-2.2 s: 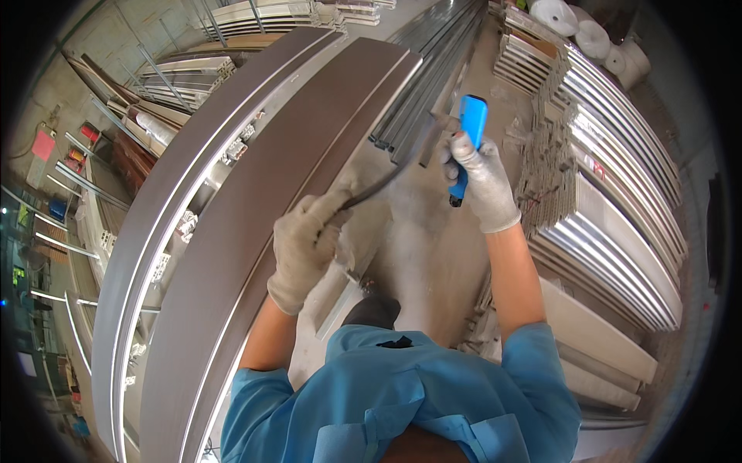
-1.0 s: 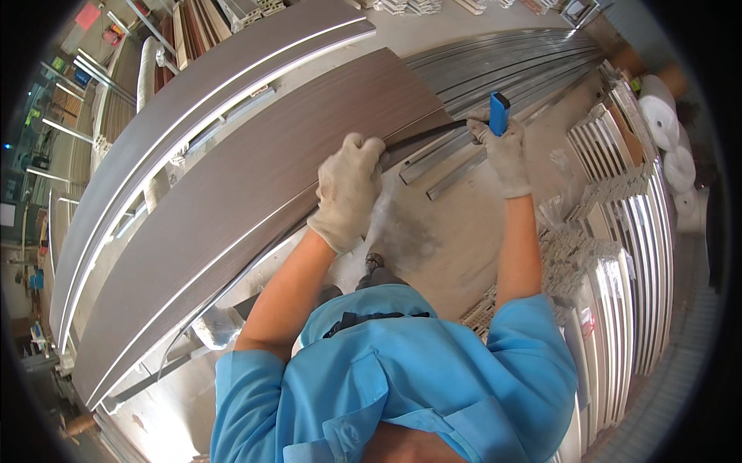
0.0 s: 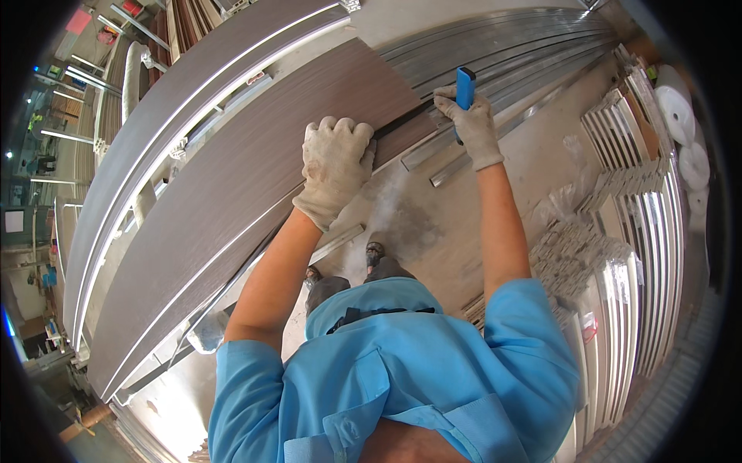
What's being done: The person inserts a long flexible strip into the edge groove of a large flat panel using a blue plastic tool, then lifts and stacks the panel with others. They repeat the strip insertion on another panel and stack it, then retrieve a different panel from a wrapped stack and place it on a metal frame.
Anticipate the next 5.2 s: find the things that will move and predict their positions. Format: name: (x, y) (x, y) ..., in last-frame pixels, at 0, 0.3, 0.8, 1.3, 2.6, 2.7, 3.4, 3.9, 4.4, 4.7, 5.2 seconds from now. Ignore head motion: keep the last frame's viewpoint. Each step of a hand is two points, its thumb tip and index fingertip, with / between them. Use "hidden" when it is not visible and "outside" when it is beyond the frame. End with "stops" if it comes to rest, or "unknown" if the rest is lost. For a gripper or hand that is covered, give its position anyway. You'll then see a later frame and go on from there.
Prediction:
blue plastic cutter tool: (465, 93) (464, 99) (461, 93) (462, 92) (402, 139) (390, 148) (368, 181) (437, 121) (337, 180) (240, 260) (330, 243)
long black flexible strip: (400, 120) (414, 110) (423, 103) (343, 167) (328, 178) (325, 181) (246, 258) (206, 279) (195, 282) (186, 310) (218, 349)
left hand: (370, 143)/(364, 140) (398, 122)/(408, 96) (414, 113)/(417, 97) (279, 234)/(269, 217) (285, 222)/(281, 216) (287, 221)/(282, 215) (192, 335)/(196, 334) (121, 363)/(120, 356) (149, 330)/(147, 329) (163, 341)/(158, 339) (175, 394)/(173, 390)
right hand: (437, 97)/(436, 95) (435, 101)/(435, 98) (434, 99)/(434, 94) (434, 96)/(435, 94) (403, 143)/(414, 133) (392, 151)/(404, 139) (364, 192)/(376, 164) (438, 129)/(452, 113) (332, 189)/(352, 180) (238, 271)/(250, 259) (319, 253)/(346, 233)

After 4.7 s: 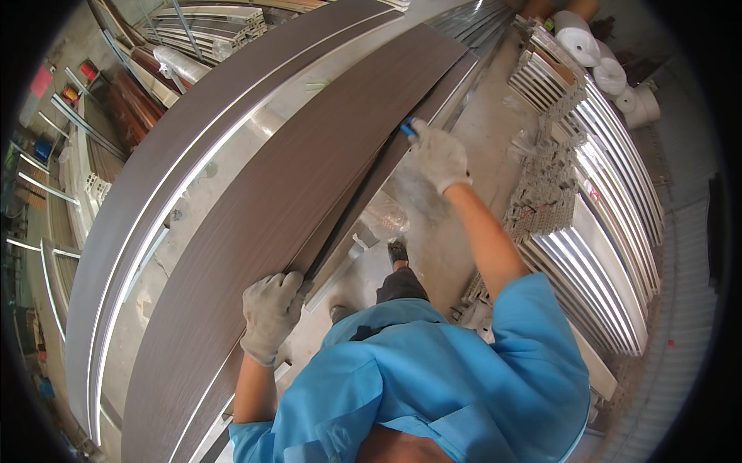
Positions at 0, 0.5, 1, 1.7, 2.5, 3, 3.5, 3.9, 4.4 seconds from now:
blue plastic cutter tool: (410, 131) (463, 108) (470, 76) (468, 65) (406, 141) (361, 189) (419, 137) (443, 91) (423, 119)
long black flexible strip: (354, 206) (419, 217) (381, 161) (396, 152) (356, 206) (327, 248) (302, 257) (318, 232) (308, 253)
left hand: (306, 286)/(298, 287) (361, 349)/(360, 339) (298, 297)/(290, 298) (296, 310)/(282, 311) (315, 290)/(307, 285) (315, 311)/(322, 305) (229, 384)/(222, 381) (228, 382)/(221, 391) (235, 380)/(224, 386)
right hand: (413, 138)/(417, 130) (463, 112)/(469, 102) (470, 80)/(476, 75) (469, 66)/(471, 64) (409, 149)/(411, 136) (363, 196)/(368, 178) (418, 142)/(425, 127) (445, 94)/(448, 88) (422, 123)/(428, 113)

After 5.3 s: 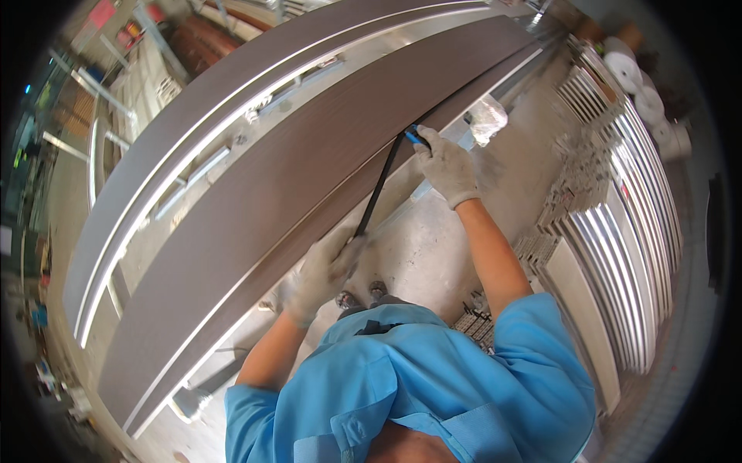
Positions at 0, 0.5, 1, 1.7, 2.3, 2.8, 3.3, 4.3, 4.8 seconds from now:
blue plastic cutter tool: (416, 139) (417, 138) (417, 139) (262, 283) (263, 281) (260, 281) (178, 372) (181, 371) (186, 367)
long black flexible strip: (381, 183) (325, 229) (307, 220) (242, 290) (220, 330) (188, 343) (167, 377) (166, 380) (153, 408)
left hand: (356, 243)/(357, 246) (215, 371)/(218, 368) (216, 325)/(208, 326) (229, 316)/(224, 315) (186, 425)/(187, 421) (151, 392)/(149, 391) (160, 396)/(158, 395) (161, 404)/(163, 398) (140, 437)/(145, 438)
right hand: (420, 144)/(422, 131) (419, 143)/(422, 129) (418, 144)/(426, 132) (266, 297)/(270, 274) (266, 289)/(267, 268) (258, 292)/(268, 274) (184, 383)/(183, 367) (184, 381)/(187, 367) (184, 374)/(187, 359)

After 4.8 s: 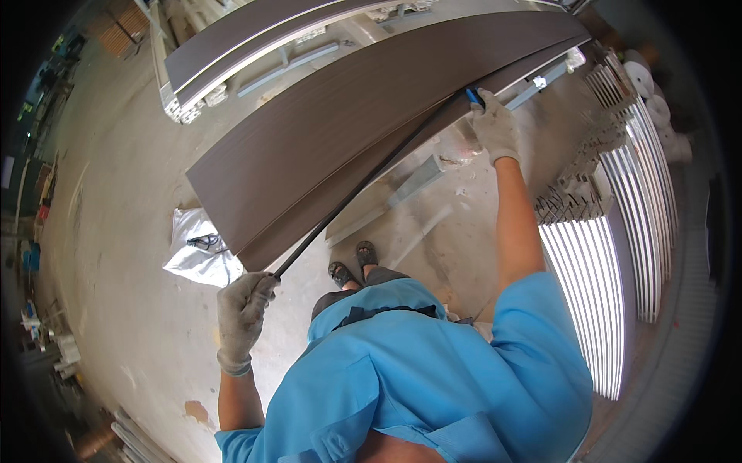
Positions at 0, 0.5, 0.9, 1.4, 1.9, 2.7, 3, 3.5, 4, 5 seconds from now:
blue plastic cutter tool: (475, 98) (474, 101) (474, 101) (404, 158) (303, 239) (317, 220) (286, 242) (329, 211) (298, 235) (314, 278)
long black flexible strip: (388, 160) (374, 151) (376, 153) (355, 189) (363, 176) (347, 183) (348, 181) (368, 164) (360, 173) (354, 171)
left hand: (270, 278)/(275, 282) (244, 262)/(236, 265) (243, 269)/(233, 274) (267, 259)/(253, 267) (272, 258)/(259, 259) (258, 255)/(258, 250) (260, 257)/(259, 251) (257, 254)/(256, 249) (262, 258)/(260, 249) (253, 250)/(249, 235)
right hand: (476, 101)/(480, 90) (475, 103)/(479, 91) (476, 103)/(480, 91) (403, 166)/(414, 149) (306, 257)/(312, 229) (314, 235)/(329, 213) (288, 260)/(303, 236) (326, 227)/(342, 206) (297, 250)/(312, 229) (304, 278)/(324, 255)

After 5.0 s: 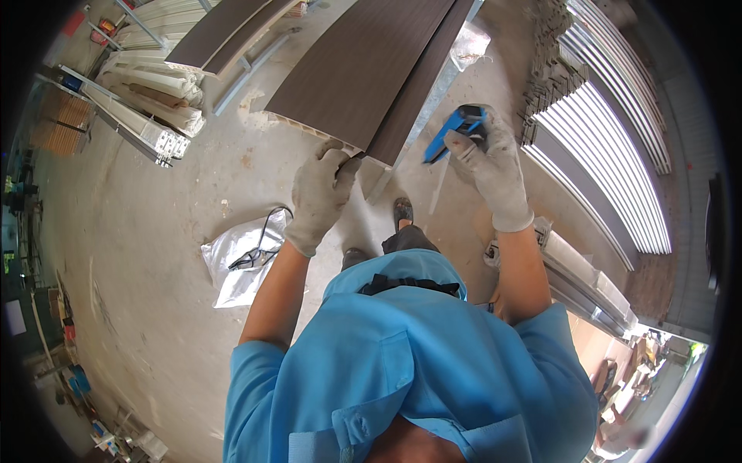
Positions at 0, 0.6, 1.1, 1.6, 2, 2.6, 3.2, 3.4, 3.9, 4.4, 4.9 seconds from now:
blue plastic cutter tool: (453, 133) (389, 222) (383, 224) (414, 221) (480, 160) outside (621, 8) outside outside (558, 91) (568, 109)
long black flexible strip: (408, 79) (400, 91) (386, 112) (408, 78) stops
black flexible strip offcut: hidden hidden hidden (355, 251) (225, 239) outside (401, 76) (383, 32) (301, 33) (375, 115) (375, 115)
left hand: (359, 166)/(347, 155) (350, 207)/(347, 187) (334, 233)/(341, 238) (324, 262)/(336, 269) (189, 206)/(199, 191) outside (180, 148)/(184, 159) (162, 44)/(170, 46) outside outside outside
right hand: (447, 134)/(452, 111) (411, 242)/(391, 216) (397, 240)/(400, 221) (418, 228)/(428, 224) (473, 156)/(466, 164) outside unknown

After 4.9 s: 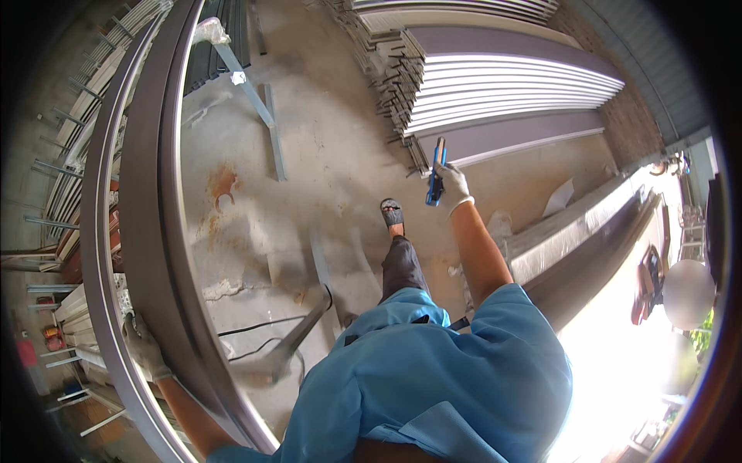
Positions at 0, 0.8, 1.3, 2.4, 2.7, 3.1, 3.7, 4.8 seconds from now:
blue plastic cutter tool: (437, 172) (450, 54) (443, 38) (443, 38) (443, 38) (443, 38) (443, 38) hidden
long black flexible strip: (160, 220) (160, 220) (160, 220) (160, 220) (175, 114) (199, 115) (304, 61) (558, 52)
long brown grooved panel: (151, 220) (151, 220) (151, 220) (157, 143) (157, 138) (174, 143) (248, 92) (506, 33)
left hand: (136, 316)/(129, 314) (181, 292)/(146, 293) (146, 338)/(144, 345) (148, 314)/(171, 336) (153, 318)/(171, 340) (179, 345)/(194, 359) (214, 318)/(209, 328) (376, 59)/(336, 51)
right hand: (434, 160)/(432, 163) (445, 53)/(458, 57) (376, 53)/(378, 55) (178, 95)/(186, 107) (179, 106)/(184, 114) (202, 103)/(205, 122) (302, 40)/(284, 65) (548, 50)/(523, 55)

